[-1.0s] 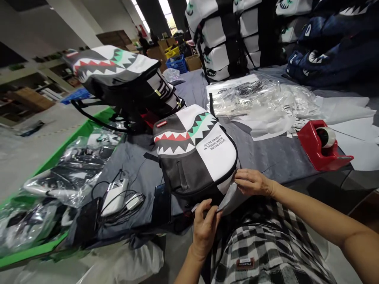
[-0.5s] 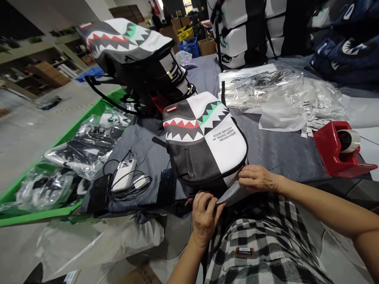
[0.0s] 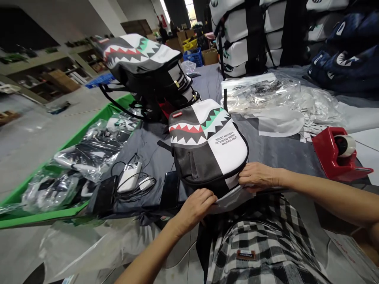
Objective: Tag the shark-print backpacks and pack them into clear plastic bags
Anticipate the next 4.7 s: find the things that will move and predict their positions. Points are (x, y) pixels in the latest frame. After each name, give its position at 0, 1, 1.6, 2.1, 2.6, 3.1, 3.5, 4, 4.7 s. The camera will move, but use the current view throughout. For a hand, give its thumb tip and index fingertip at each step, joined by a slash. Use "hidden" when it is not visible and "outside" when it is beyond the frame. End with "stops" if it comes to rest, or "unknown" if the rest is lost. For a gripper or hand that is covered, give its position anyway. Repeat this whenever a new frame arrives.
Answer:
black and white shark-print backpack: (207, 148) (197, 138) (198, 144) (200, 144) (202, 149) stops
translucent white wrapping sheet: (231, 200) (226, 172) (224, 184) (225, 181) (224, 187) (229, 184) (230, 184) (231, 187) (234, 187)
left hand: (216, 202)/(216, 201) (213, 186)/(204, 192) (212, 195)/(208, 204) (210, 196)/(212, 195) (212, 199)/(213, 194) (217, 190)/(217, 181) (217, 196)/(219, 197) (219, 194)/(215, 194) (218, 201)/(217, 205)
right hand: (243, 189)/(245, 186) (243, 148)/(249, 162) (242, 172)/(241, 180) (242, 173)/(241, 177) (237, 174)/(234, 179) (242, 170)/(236, 174) (244, 176)/(231, 174) (242, 171)/(248, 174) (243, 171)/(250, 173)

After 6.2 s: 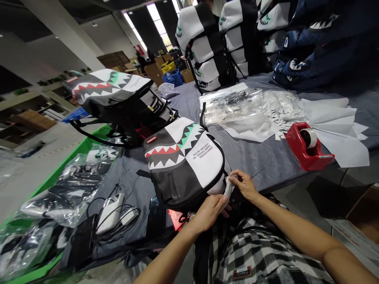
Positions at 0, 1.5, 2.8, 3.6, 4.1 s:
black and white shark-print backpack: (186, 166) (181, 165) (182, 161) (183, 164) (178, 165)
translucent white wrapping sheet: (227, 192) (212, 202) (229, 189) (226, 188) (210, 201)
left hand: (229, 194)/(231, 210) (215, 208)/(211, 196) (227, 200)/(230, 203) (224, 201)/(228, 200) (219, 202)/(222, 203)
right hand: (228, 177)/(229, 178) (219, 196)/(208, 199) (224, 175)/(231, 176) (218, 172)/(224, 175) (218, 201)/(209, 196)

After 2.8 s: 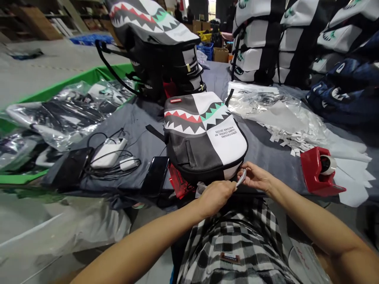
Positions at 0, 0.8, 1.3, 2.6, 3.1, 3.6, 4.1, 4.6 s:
black and white shark-print backpack: (204, 136) (205, 140) (203, 138) (202, 140) (204, 139) (207, 142) (212, 136) (216, 138)
translucent white wrapping sheet: (239, 181) (236, 179) (220, 184) (219, 190) (220, 188) (217, 192) (238, 179) (247, 176)
left hand: (234, 190)/(234, 194) (230, 190)/(233, 190) (229, 188)/(229, 191) (202, 184)/(205, 189) (203, 185)/(211, 187) (203, 192)/(215, 201) (241, 182)/(245, 182) (245, 184)/(241, 192)
right hand: (239, 166)/(246, 170) (234, 162)/(237, 166) (229, 187)/(221, 179) (229, 182)/(226, 180) (231, 182)/(227, 180) (233, 183)/(224, 179) (239, 175)/(232, 169) (271, 189)/(270, 181)

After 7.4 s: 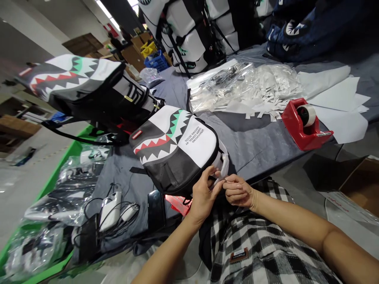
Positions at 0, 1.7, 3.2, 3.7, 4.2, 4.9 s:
black and white shark-print backpack: (176, 151) (215, 160) hidden (180, 154) stops
translucent white wrapping sheet: (224, 167) hidden hidden hidden hidden (186, 209)
small translucent white wrapping sheet: hidden hidden (335, 119) (338, 119) (353, 112) (235, 179)
left hand: (222, 180)/(218, 168) (186, 202)/(198, 200) unknown
right hand: (224, 179)/(234, 184) (197, 220)/(198, 216) (328, 117)/(333, 122) (339, 107)/(342, 110) (346, 85)/(351, 92) (235, 181)/(237, 166)

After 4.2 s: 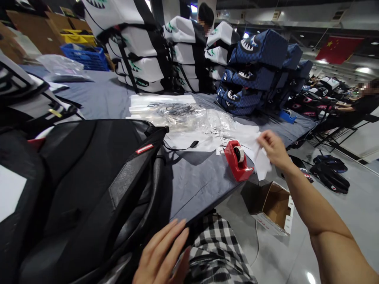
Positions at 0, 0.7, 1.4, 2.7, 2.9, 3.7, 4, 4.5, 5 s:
small translucent white wrapping sheet: (261, 158) (171, 226) (207, 220) (140, 250) (146, 248) (127, 265) (129, 259) (131, 257) (126, 261)
left hand: (189, 240)/(194, 228) (179, 229)/(180, 226) (157, 239)/(165, 238) (131, 258)/(131, 252) (135, 252)/(131, 250) (120, 267)/(128, 258) (131, 252)/(130, 251) (129, 259)/(136, 257) (122, 270)/(129, 264)
right hand: (256, 141)/(259, 145) (170, 230)/(177, 207) (207, 208)/(195, 216) (140, 242)/(153, 238) (139, 233)/(150, 232) (135, 264)/(130, 263) (137, 258)/(127, 262) (140, 243)/(142, 250) (135, 253)/(140, 255)

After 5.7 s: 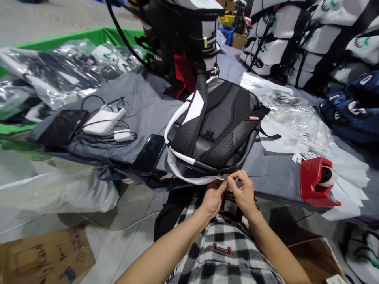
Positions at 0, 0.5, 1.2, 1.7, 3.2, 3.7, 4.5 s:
small translucent white wrapping sheet: (227, 179) (234, 189) (233, 188) (229, 183) (227, 182) (222, 183) (214, 178)
left hand: (230, 180)/(228, 176) (233, 182)/(225, 176) (234, 181)/(225, 178) (236, 181)/(230, 179) (228, 178)/(225, 172) (212, 200)/(215, 197) (202, 176)/(203, 181)
right hand: (230, 177)/(229, 183) (349, 201)/(341, 205) (335, 206)/(329, 218) (233, 178)/(238, 183) (230, 177)/(234, 190) (223, 184)/(223, 179) (223, 173)/(224, 178)

